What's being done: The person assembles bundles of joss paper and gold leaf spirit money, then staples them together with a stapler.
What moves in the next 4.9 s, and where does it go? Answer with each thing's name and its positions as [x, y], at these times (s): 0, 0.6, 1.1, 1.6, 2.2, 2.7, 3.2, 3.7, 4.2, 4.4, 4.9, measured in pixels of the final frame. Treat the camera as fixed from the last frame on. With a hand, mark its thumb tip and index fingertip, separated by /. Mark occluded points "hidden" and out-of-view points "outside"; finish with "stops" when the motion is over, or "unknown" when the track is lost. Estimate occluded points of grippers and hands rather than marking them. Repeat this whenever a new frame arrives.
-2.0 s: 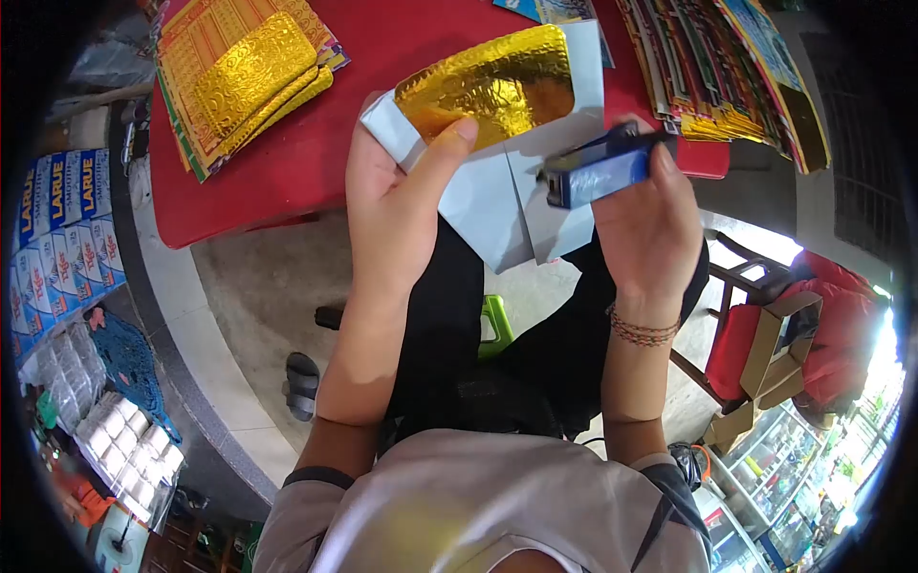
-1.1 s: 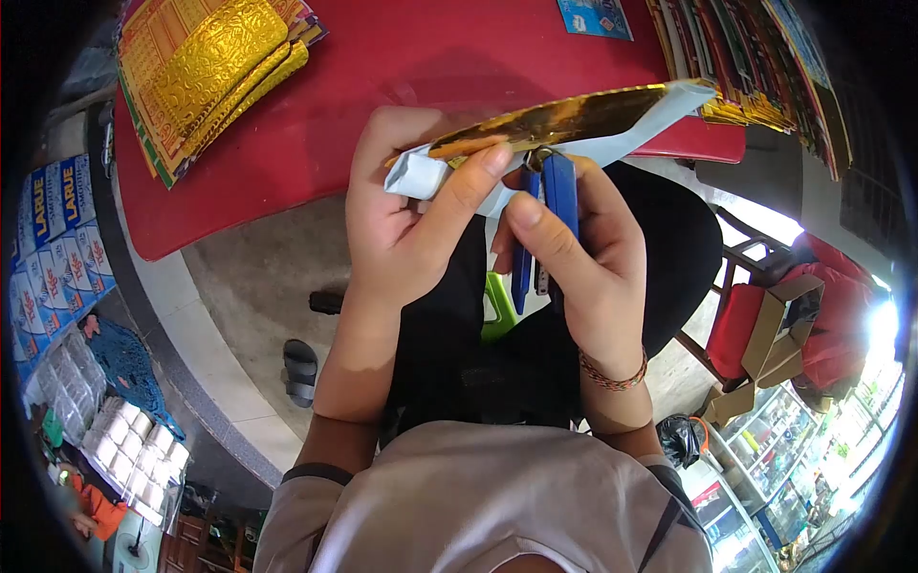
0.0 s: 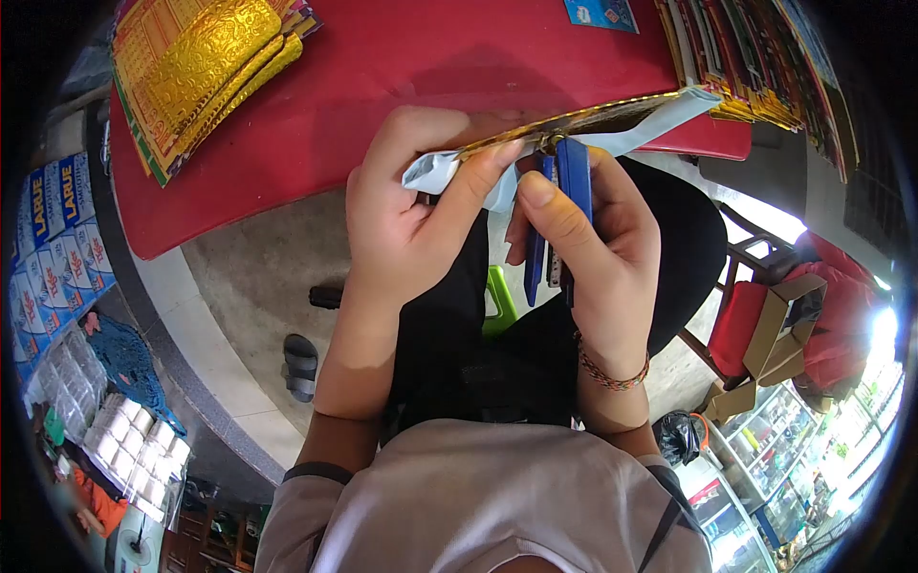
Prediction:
blue stapler: [559, 208] [653, 193] [560, 201] [562, 199] [561, 201] [562, 197] [562, 197] [559, 206] [555, 213] [552, 216] [574, 213]
pale blue joss paper bundle with gold leaf: [552, 132] [544, 134] [554, 132] [559, 138] [558, 141] [559, 137] [559, 138] [555, 143] [555, 149] [554, 152] [553, 164]
left hand: [502, 155]/[476, 136] [497, 150]/[465, 118] [506, 160]/[477, 120] [517, 182]/[483, 142] [533, 207]/[480, 149] [527, 190]/[476, 147] [536, 190]/[474, 131] [518, 166]/[476, 117] [521, 157]/[488, 112] [520, 158]/[484, 111] [532, 174]/[495, 128]
right hand: [531, 186]/[528, 160] [617, 166]/[633, 146] [533, 205]/[573, 154] [541, 202]/[575, 156] [549, 211]/[579, 159] [548, 210]/[577, 158] [550, 211]/[578, 158] [538, 210]/[577, 162] [536, 214]/[572, 170] [533, 218]/[569, 176] [544, 236]/[582, 176]

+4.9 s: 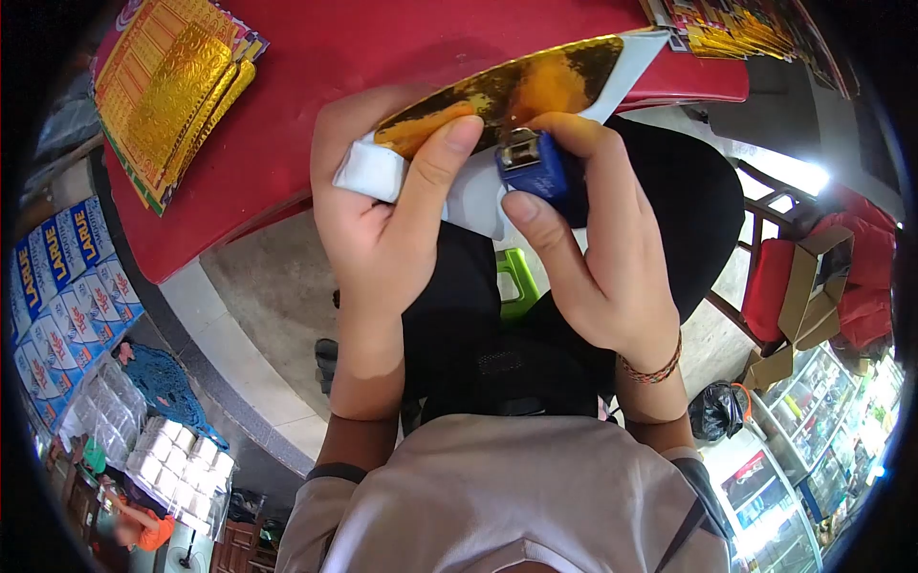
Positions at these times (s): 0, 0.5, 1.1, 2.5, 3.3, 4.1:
blue stapler: [539, 172] [661, 339] hidden [769, 381] [773, 357] [702, 232]
pale blue joss paper bundle with gold leaf: [495, 122] [615, 269] [690, 437] [696, 383] [696, 360] [613, 238]
left hand: [475, 137]/[424, 99] [587, 318]/[507, 263] [639, 477]/[640, 485] [649, 408]/[660, 400] [649, 386]/[678, 365] [609, 263]/[594, 226]
right hand: [513, 202]/[540, 130] [562, 285]/[662, 268] [739, 417]/[761, 318] [748, 369]/[771, 318] [761, 345]/[758, 302] [681, 216]/[663, 208]

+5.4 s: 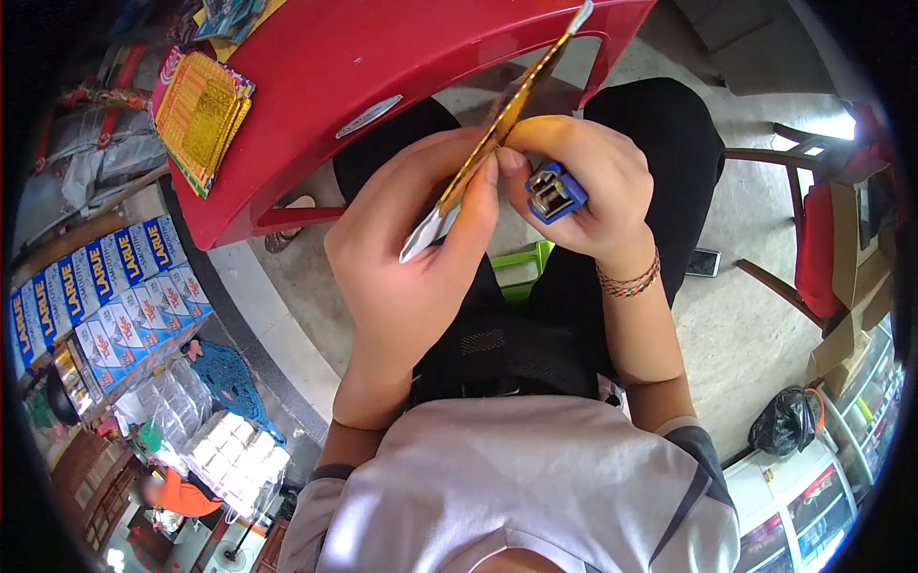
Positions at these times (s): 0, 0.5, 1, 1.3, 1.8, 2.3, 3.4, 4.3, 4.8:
blue stapler: [555, 192] [557, 195] [574, 197] [579, 207] [585, 215] [584, 213] [623, 137] [567, 74] [573, 37]
pale blue joss paper bundle with gold leaf: [498, 133] [504, 138] [511, 133] [516, 142] [523, 146] [520, 145] [360, 82] [385, 95] [160, 143]
left hand: [497, 174]/[473, 137] [496, 178]/[475, 155] [503, 181]/[482, 154] [510, 190]/[491, 160] [521, 190]/[504, 163] [522, 190]/[502, 162] [287, 121]/[271, 96] [270, 182]/[283, 156] [139, 216]/[131, 173]
right hand: [501, 176]/[516, 139] [498, 197]/[524, 144] [503, 197]/[538, 153] [507, 200]/[547, 157] [514, 205]/[552, 161] [514, 192]/[551, 160] [589, 114]/[594, 103] [634, 53]/[564, 32] [634, 62]/[575, 24]

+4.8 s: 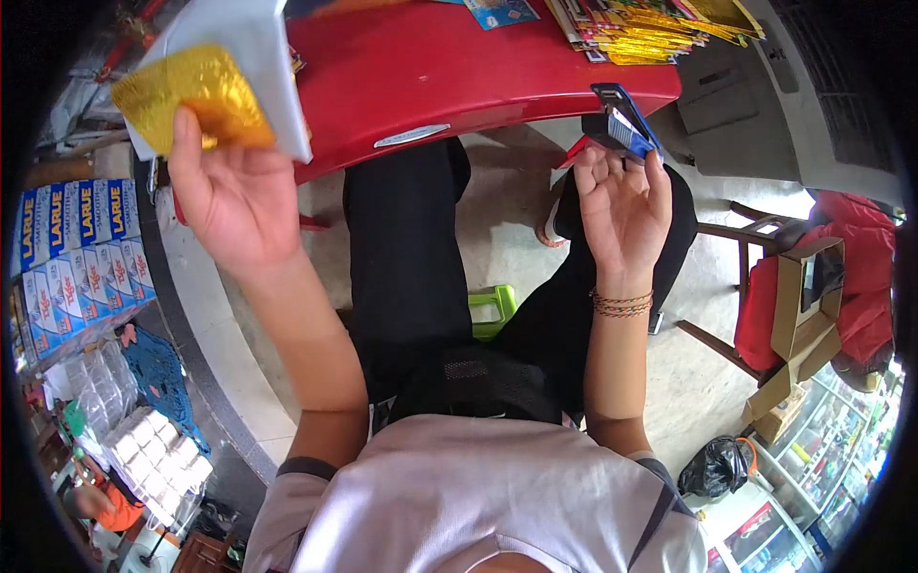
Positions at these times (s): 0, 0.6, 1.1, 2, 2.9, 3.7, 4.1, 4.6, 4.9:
blue stapler: [621, 125] [590, 122] [532, 127] [454, 92] [450, 93] [408, 75] [444, 36] [539, 44] [539, 53]
pale blue joss paper bundle with gold leaf: [222, 74] [411, 75] [393, 90] [406, 88] stops
left hand: [168, 149]/[179, 91] [405, 107]/[375, 78] [343, 139]/[299, 104] [372, 156]/[397, 120] [347, 146]/[399, 123] [373, 142]/[398, 120] [358, 165]/[397, 122] [353, 156]/[386, 116] [357, 154]/[387, 111]
right hand: [662, 157]/[624, 114] [593, 150]/[580, 107] [533, 151]/[542, 128] [443, 112]/[458, 85] [444, 113]/[455, 83] [405, 94]/[412, 64] [442, 72]/[456, 46] [535, 51]/[537, 43] [525, 56]/[532, 47]

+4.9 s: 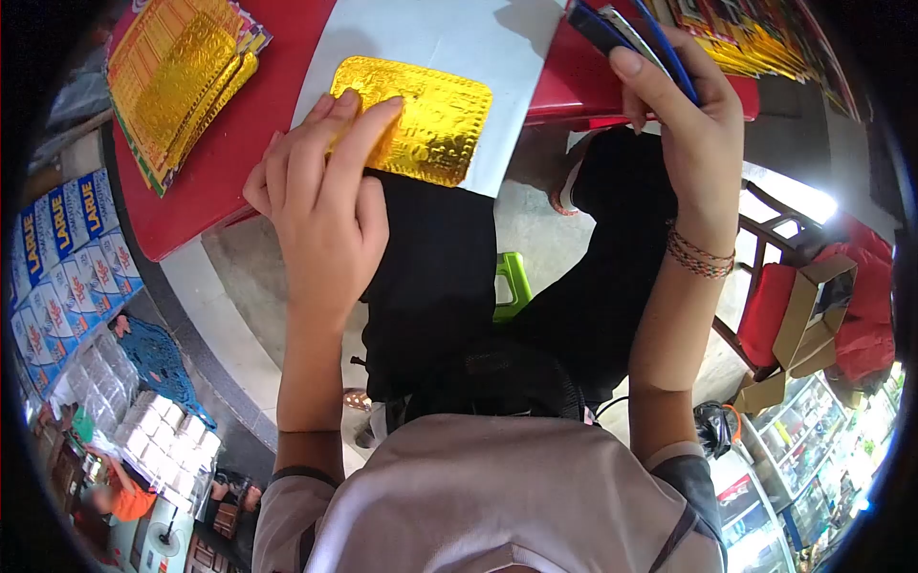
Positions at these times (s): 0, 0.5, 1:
blue stapler: [635, 49] [650, 46] [695, 82]
pale blue joss paper bundle with gold leaf: [427, 79] [427, 79] outside
left hand: [358, 166]/[402, 108] [393, 171]/[409, 109] [355, 161]/[374, 121]
right hand: [621, 53]/[621, 32] [634, 63]/[629, 42] [683, 95]/[666, 77]

